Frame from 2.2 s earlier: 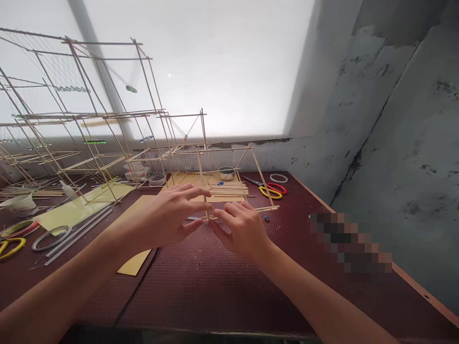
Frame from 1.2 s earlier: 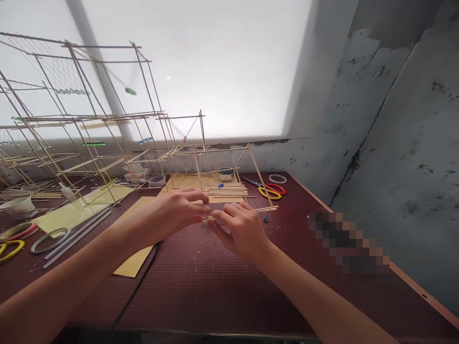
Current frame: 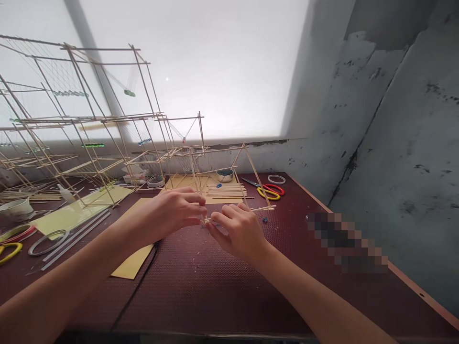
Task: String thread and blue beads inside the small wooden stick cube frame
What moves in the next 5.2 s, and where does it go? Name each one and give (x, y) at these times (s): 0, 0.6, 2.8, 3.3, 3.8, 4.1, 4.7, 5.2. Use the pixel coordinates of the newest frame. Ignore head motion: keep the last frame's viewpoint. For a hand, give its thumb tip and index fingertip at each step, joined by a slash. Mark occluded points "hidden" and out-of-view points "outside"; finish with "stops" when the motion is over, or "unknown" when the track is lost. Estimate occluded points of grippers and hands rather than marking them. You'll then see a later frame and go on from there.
small wooden stick cube frame: (228, 183) (229, 183) (231, 183) (233, 184) (236, 188) (233, 194) stops
left hand: (203, 221)/(199, 226) (203, 221)/(201, 225) (208, 223)/(210, 215) (199, 222)/(198, 221) (213, 228)/(207, 217) (208, 231)/(204, 221) (206, 234)/(204, 224) (207, 233)/(206, 225)
right hand: (209, 224)/(215, 224) (209, 224)/(214, 224) (212, 223)/(217, 225) (210, 222)/(212, 222) (211, 225)/(207, 216) (210, 228)/(205, 223) (206, 231)/(207, 232) (206, 231)/(208, 230)

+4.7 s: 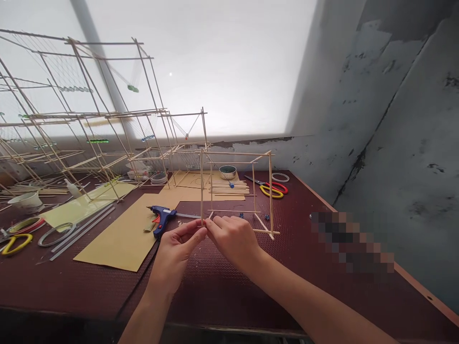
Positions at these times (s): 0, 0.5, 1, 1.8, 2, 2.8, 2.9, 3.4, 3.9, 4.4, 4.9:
left hand: (208, 230)/(206, 220) (209, 229)/(208, 221) (208, 230)/(207, 221) (210, 241)/(207, 234) (211, 242)/(208, 235) (211, 241)/(209, 234) (211, 241)/(209, 235) (210, 241)/(209, 235) (210, 240)/(208, 235) (206, 240)/(198, 228) (206, 235)/(206, 230)
right hand: (209, 227)/(209, 228) (208, 227)/(210, 227) (208, 228)/(211, 228) (205, 239)/(209, 240) (206, 239)/(210, 240) (204, 240)/(210, 240) (204, 240)/(209, 240) (204, 241)/(209, 240) (205, 241)/(210, 241) (209, 235)/(212, 238) (207, 235)/(211, 236)

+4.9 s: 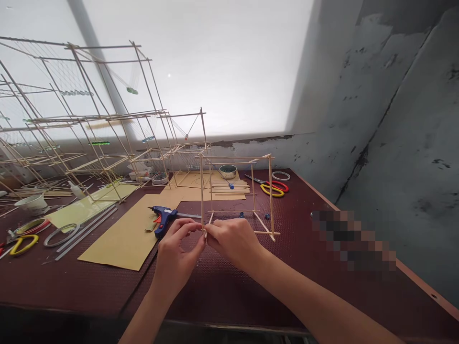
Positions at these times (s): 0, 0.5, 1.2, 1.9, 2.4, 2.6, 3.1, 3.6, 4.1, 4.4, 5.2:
left hand: (205, 234)/(206, 229) (201, 234)/(202, 235) (201, 235)/(204, 234) (200, 237)/(191, 239) (203, 237)/(198, 234) (202, 235)/(192, 243) (206, 232)/(197, 242) (207, 236)/(200, 247) (209, 237)/(199, 250) (208, 237)/(195, 249) (207, 234)/(188, 242)
right hand: (207, 234)/(211, 235) (205, 234)/(212, 237) (206, 234)/(212, 236) (209, 232)/(214, 235) (208, 232)/(213, 235) (211, 230)/(216, 234) (215, 228)/(219, 234) stops

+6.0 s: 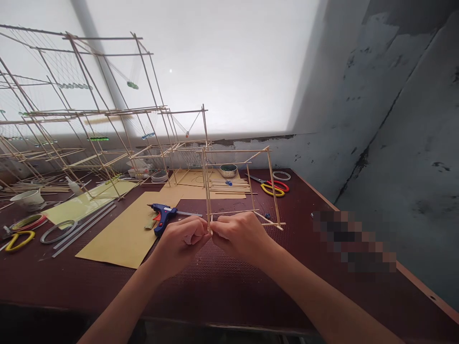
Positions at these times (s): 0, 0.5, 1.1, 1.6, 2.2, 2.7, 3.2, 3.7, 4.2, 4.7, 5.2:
left hand: (207, 236)/(190, 243) (206, 237)/(190, 248) (205, 239)/(193, 253) (205, 237)/(193, 253) (206, 241)/(200, 259) (206, 242)/(199, 257) (206, 238)/(197, 253) (208, 236)/(195, 245) (208, 232)/(195, 233) (207, 232)/(204, 231) (210, 229)/(208, 227)
right hand: (215, 231)/(220, 235) (215, 231)/(219, 235) (215, 230)/(219, 235) (215, 230)/(219, 236) (215, 231)/(220, 237) (212, 234)/(218, 238) (210, 235)/(215, 237) (208, 234)/(213, 236) (209, 229)/(213, 230) stops

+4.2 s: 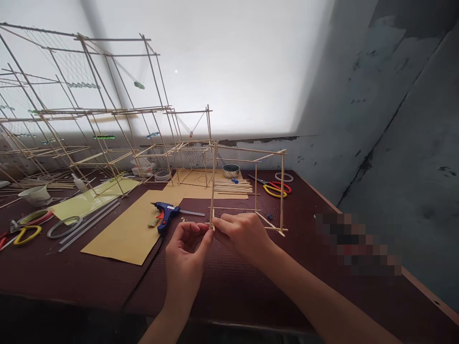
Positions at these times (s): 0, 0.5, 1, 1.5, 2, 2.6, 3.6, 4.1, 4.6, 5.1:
left hand: (212, 230)/(199, 232) (211, 230)/(208, 229) (214, 228)/(212, 225) (214, 227)/(217, 222) (212, 229)/(217, 225) (211, 229)/(217, 227) (211, 228)/(217, 228) (208, 226)/(211, 230) stops
right hand: (213, 228)/(217, 229) (212, 228)/(215, 230) (215, 228)/(215, 228) (215, 228)/(208, 225) (209, 217)/(210, 227) (209, 214)/(211, 223) (213, 232)/(208, 232) (209, 228)/(209, 228) (209, 230)/(210, 230) (210, 231)/(210, 232)

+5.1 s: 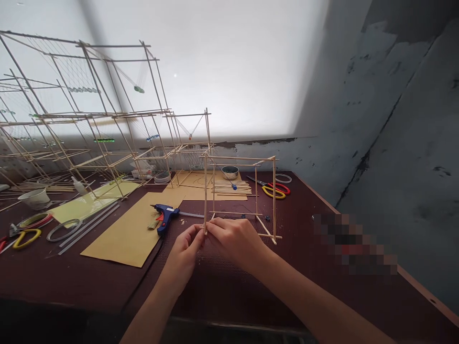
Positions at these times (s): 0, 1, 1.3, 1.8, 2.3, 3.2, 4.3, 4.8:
small wooden stick cube frame: (237, 195) (243, 197) (239, 196) (240, 198) (236, 186) (242, 203) stops
left hand: (208, 229)/(212, 230) (183, 226)/(185, 226) (169, 217)/(171, 221) (137, 200)/(135, 196) (214, 212)/(215, 206) (221, 231)/(222, 232) (221, 239)/(223, 242) (222, 239)/(223, 242)
right hand: (209, 232)/(209, 233) (215, 231)/(211, 232) (211, 235)/(210, 238) (212, 240)/(213, 244) (221, 231)/(214, 227) (268, 223)/(269, 235) stops

